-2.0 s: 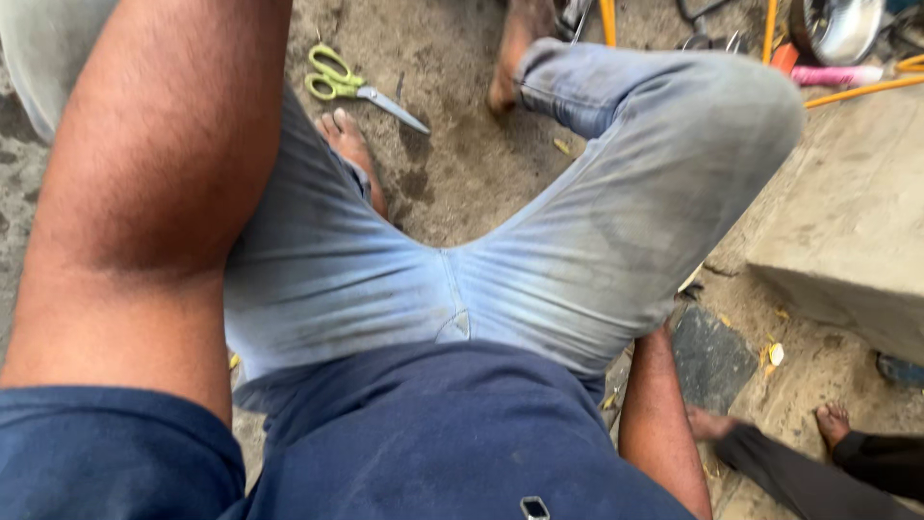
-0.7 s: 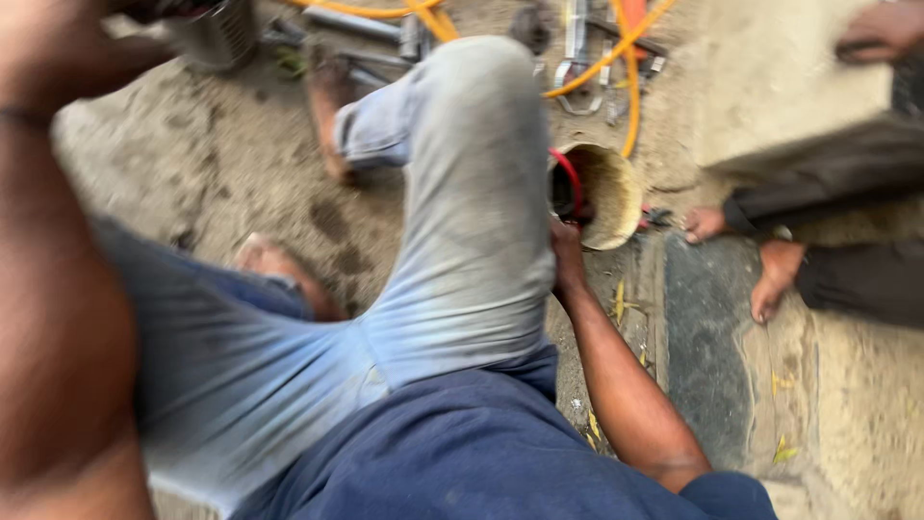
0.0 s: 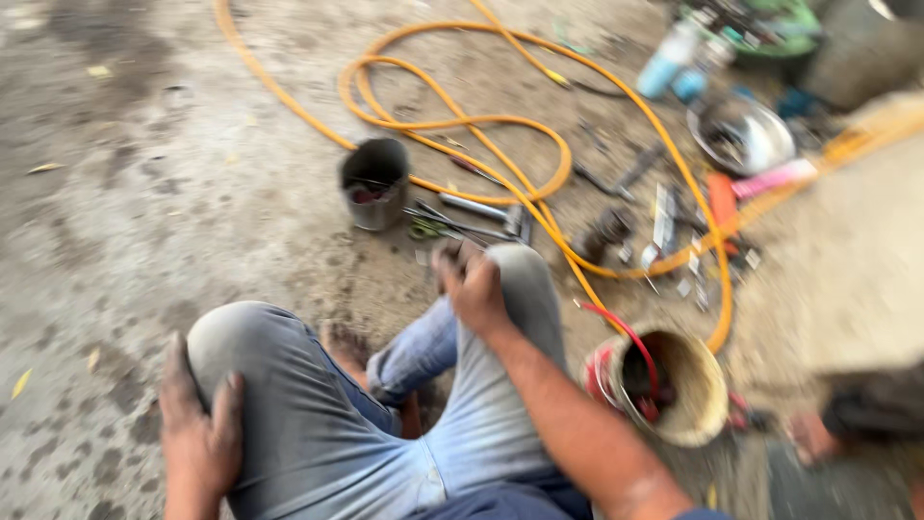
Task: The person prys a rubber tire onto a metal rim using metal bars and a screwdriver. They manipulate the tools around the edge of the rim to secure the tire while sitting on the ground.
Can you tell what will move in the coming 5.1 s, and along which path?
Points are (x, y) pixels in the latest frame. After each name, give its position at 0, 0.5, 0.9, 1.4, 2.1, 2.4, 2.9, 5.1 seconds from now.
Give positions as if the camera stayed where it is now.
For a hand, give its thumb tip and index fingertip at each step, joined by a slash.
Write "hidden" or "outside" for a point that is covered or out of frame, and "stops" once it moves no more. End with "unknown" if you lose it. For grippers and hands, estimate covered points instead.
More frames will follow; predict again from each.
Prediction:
small tire on silver rim: hidden hidden hidden hidden hidden (105, 264) (105, 264) (285, 256)
dark metal can: (375, 183) (375, 183) (375, 183) (375, 183) (315, 203) (335, 210) (368, 191) hidden
thin pale-tipped stick: hidden (459, 286) hidden hidden hidden hidden (427, 290) (402, 249)
left hand: (235, 377)/(179, 341) (291, 368)/(199, 348) (388, 207)/(385, 181) (408, 251)/(403, 242) (370, 232)/(368, 226) (335, 216)/(327, 213) (327, 225)/(319, 224) (290, 270)/(283, 261)
right hand: (440, 252)/(439, 252) (459, 289)/(459, 282) (462, 300)/(465, 292) (461, 301)/(464, 295) (457, 301)/(459, 294) (451, 300)/(455, 293) (435, 289)/(437, 287) (418, 242)/(425, 250)

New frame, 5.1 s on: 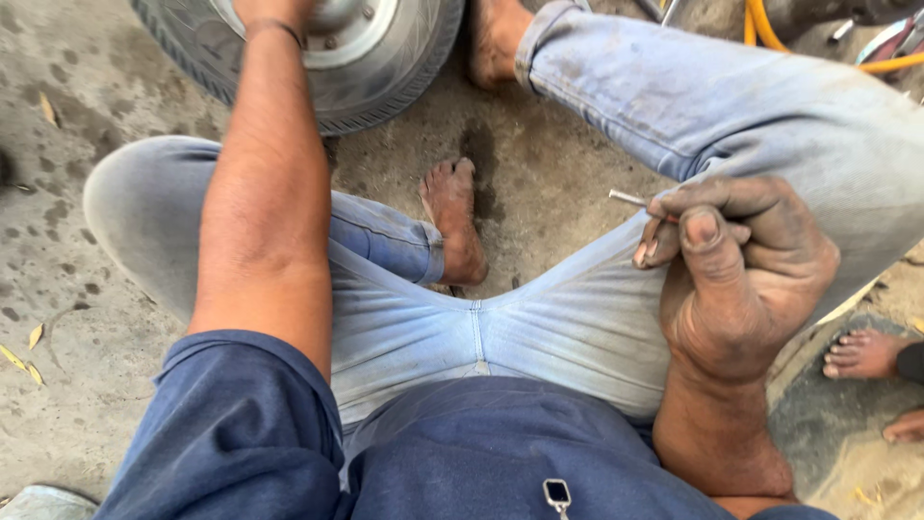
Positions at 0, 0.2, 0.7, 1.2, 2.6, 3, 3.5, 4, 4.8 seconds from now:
small tire on silver rim: (300, 7) outside outside (381, 32) (357, 37) (351, 25) stops
thin pale-tipped stick: (630, 199) (622, 208) (642, 227) (604, 274) hidden hidden hidden hidden hidden
left hand: (306, 25)/(292, 2) (307, 23)/(288, 2) (310, 27)/(310, 30) (425, 73)/(415, 67) (350, 12)/(357, 29) (376, 31)/(374, 27) (398, 70)/(397, 54) (404, 64)/(401, 50) (399, 43)/(387, 46)
right hand: (699, 221)/(681, 213) (687, 218)/(670, 216) (681, 233)/(669, 227) (672, 282)/(659, 273) outside (421, 70)/(427, 58) (420, 69)/(421, 56) (416, 68)/(420, 61) (415, 82)/(416, 68)

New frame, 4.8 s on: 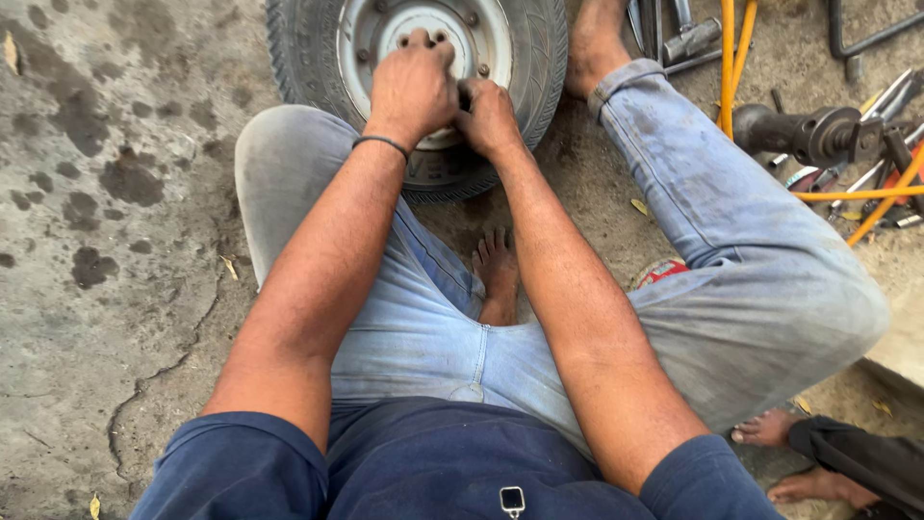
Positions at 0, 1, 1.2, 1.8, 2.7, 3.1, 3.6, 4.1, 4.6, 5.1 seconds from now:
small reddish valve screwdriver: hidden hidden hidden hidden (478, 80) (466, 57) (489, 76) (486, 78) hidden hidden
left hand: (452, 82)/(439, 80) (457, 84)/(440, 78) (460, 88)/(442, 81) (459, 90)/(442, 81) (471, 77)/(444, 75) (470, 76)/(464, 89) (472, 81)/(467, 81) (469, 58)/(474, 53) (508, 85)/(517, 69) (462, 103)/(457, 98)
right hand: (454, 117)/(458, 104) (455, 122)/(459, 108) (458, 121)/(464, 105) (459, 126)/(463, 109) (458, 113)/(461, 102) (461, 98)/(464, 91) (501, 59)/(504, 60) (495, 78)/(486, 61) (528, 58)/(505, 62) outside

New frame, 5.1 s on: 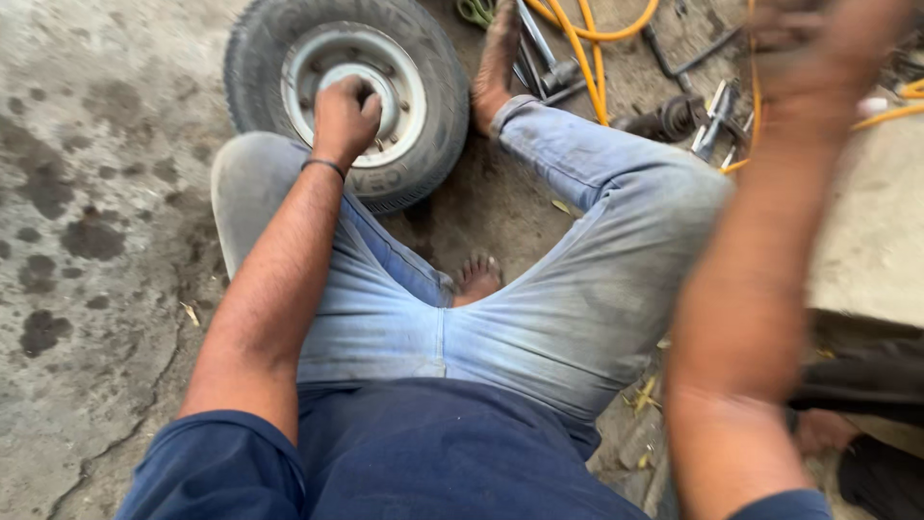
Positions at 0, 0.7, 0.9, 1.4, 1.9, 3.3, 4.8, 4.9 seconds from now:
long T-handle socket wrench: (554, 97) (554, 97) (545, 103) (623, 75) (559, 18) (453, 110) (434, 109) (439, 109)
left hand: (377, 100)/(373, 100) (403, 71)/(395, 76) (404, 73)/(395, 77) (385, 76)/(382, 76) (397, 98)/(421, 73) (310, 45)/(313, 25) (430, 27)/(409, 32) (425, 52)/(400, 55)
right hand: (780, 13)/(750, 56) (533, 132)/(538, 145) (531, 110)/(535, 116) (614, 91)/(614, 104) (566, 38)/(556, 28) (464, 129)/(463, 103) (461, 175)/(453, 109) (487, 150)/(468, 111)

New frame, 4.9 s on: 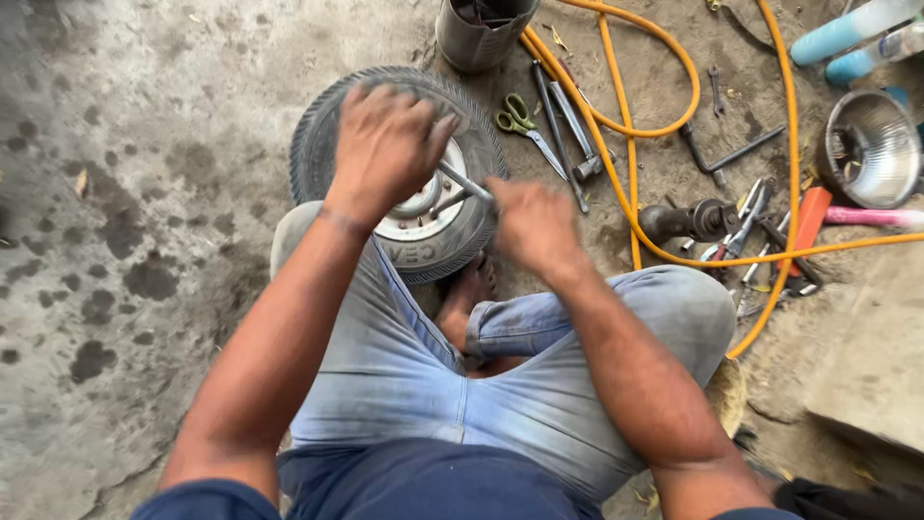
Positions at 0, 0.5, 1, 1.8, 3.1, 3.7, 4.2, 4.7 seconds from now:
long T-handle socket wrench: (459, 179) (487, 163) (424, 157) (450, 138) hidden (457, 144) (382, 138) (409, 153)
left hand: (449, 132)/(427, 132) (429, 242)/(411, 237) (458, 117)/(428, 125) (483, 171)/(471, 167) (417, 177)/(403, 178) (406, 178)/(402, 178) (409, 72)/(386, 69) (373, 224)/(365, 180)
right hand: (504, 217)/(489, 180) (486, 163)/(529, 119) (460, 229)/(450, 199) (447, 156)/(450, 103) (382, 168)/(395, 157) (459, 109)/(465, 111) (433, 188)/(435, 164) (464, 117)/(518, 67)

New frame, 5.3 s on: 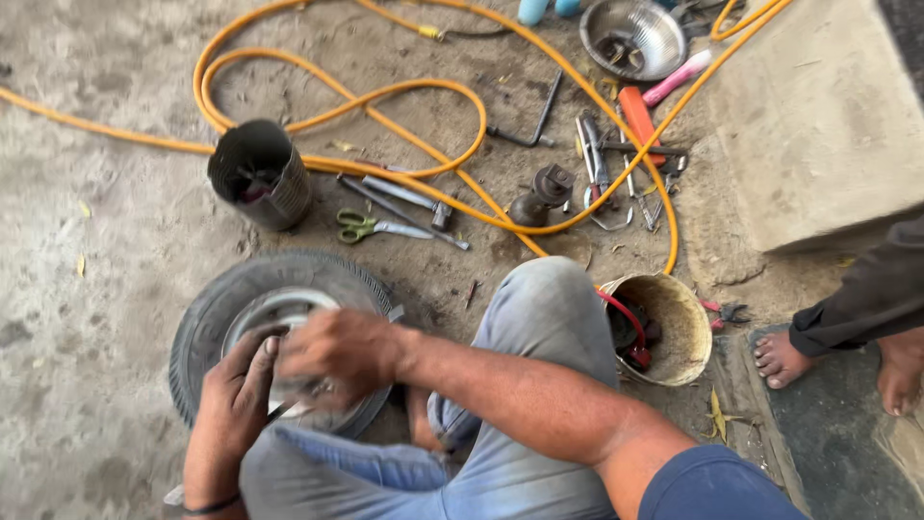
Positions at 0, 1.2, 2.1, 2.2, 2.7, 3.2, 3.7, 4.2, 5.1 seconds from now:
long T-handle socket wrench: (289, 404) (298, 365) (290, 353) (305, 343) (332, 343) (259, 349) (313, 351) (357, 329) (339, 294)
left hand: (279, 335)/(293, 329) (354, 356)/(341, 342) (304, 315)/(317, 330) (318, 323)/(328, 340) (348, 323)/(350, 328) (300, 339)/(308, 342) (364, 320)/(359, 313) (372, 326)/(370, 322) (363, 352)/(366, 345)
right hand: (302, 393)/(301, 366) (267, 462)/(236, 428) (338, 469)/(324, 446) (358, 386)/(370, 357) (363, 375)/(375, 343) (292, 325)/(304, 305) (281, 400)/(284, 362) (338, 331)/(356, 307) (344, 308)/(354, 293)

